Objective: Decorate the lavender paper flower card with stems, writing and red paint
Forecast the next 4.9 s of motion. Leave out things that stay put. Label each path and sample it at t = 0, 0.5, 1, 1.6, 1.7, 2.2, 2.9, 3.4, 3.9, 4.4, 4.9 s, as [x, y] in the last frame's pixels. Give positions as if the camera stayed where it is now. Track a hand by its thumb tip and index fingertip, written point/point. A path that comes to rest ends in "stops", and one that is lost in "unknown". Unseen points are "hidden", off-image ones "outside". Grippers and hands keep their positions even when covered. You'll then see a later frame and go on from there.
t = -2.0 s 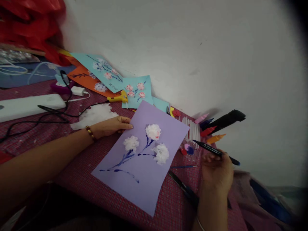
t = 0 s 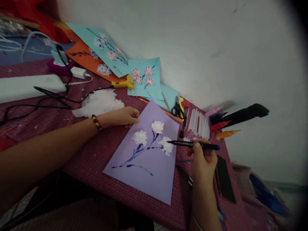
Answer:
black marker with blue end: [194, 145] [226, 152] [220, 151] [177, 148] [181, 147] [177, 147] [183, 146] stops
right hand: [195, 142]/[195, 142] [231, 150]/[230, 152] [222, 147]/[223, 150] [180, 147]/[180, 145] [183, 146]/[183, 145] [179, 145]/[179, 144] [185, 144]/[186, 143] stops

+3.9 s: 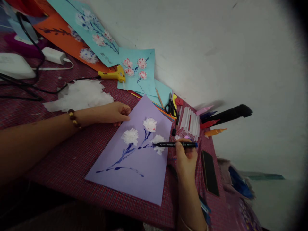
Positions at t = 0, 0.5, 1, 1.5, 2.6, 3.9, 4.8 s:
black marker with blue end: [175, 145] [176, 146] [176, 146] [176, 145] [172, 145] [170, 146] [168, 147]
right hand: [178, 143]/[179, 142] [177, 143]/[178, 143] [177, 143]/[178, 144] [177, 143]/[178, 143] [174, 143]/[175, 143] [172, 143]/[172, 143] [170, 145]/[170, 145]

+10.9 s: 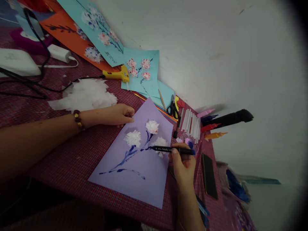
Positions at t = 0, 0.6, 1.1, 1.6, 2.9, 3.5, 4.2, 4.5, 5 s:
black marker with blue end: [172, 150] [173, 150] [172, 150] [173, 151] [172, 152] [172, 154] [171, 155] [171, 155] [192, 149]
right hand: [173, 149]/[173, 148] [173, 149]/[173, 148] [172, 149]/[173, 148] [173, 149]/[173, 148] [171, 151]/[171, 149] [169, 154]/[170, 151] [169, 156]/[169, 152] [169, 157]/[169, 152] [201, 150]/[197, 148]

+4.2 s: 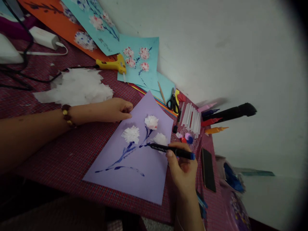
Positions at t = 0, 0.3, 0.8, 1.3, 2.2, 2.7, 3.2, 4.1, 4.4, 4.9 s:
lavender paper flower card: [138, 148] [138, 148] [140, 143] [138, 143] [142, 142] [144, 139] [143, 139] [143, 134] [142, 140] [143, 137]
black marker with blue end: [171, 151] [171, 151] [193, 144] [214, 147] [211, 146] [213, 147] [212, 146] [208, 142] [186, 134] [193, 141]
left hand: [129, 116]/[124, 117] [129, 116]/[124, 117] [130, 111]/[127, 112] [131, 115]/[126, 114] [133, 114]/[126, 114] [134, 111]/[128, 110] [135, 107]/[128, 109] [135, 107]/[135, 104] [136, 108]/[132, 111] [134, 109]/[130, 111]
right hand: [169, 151]/[169, 147] [168, 152]/[169, 148] [202, 145]/[198, 143] [217, 145]/[216, 147] [212, 145]/[211, 145] [215, 147]/[216, 147] unknown

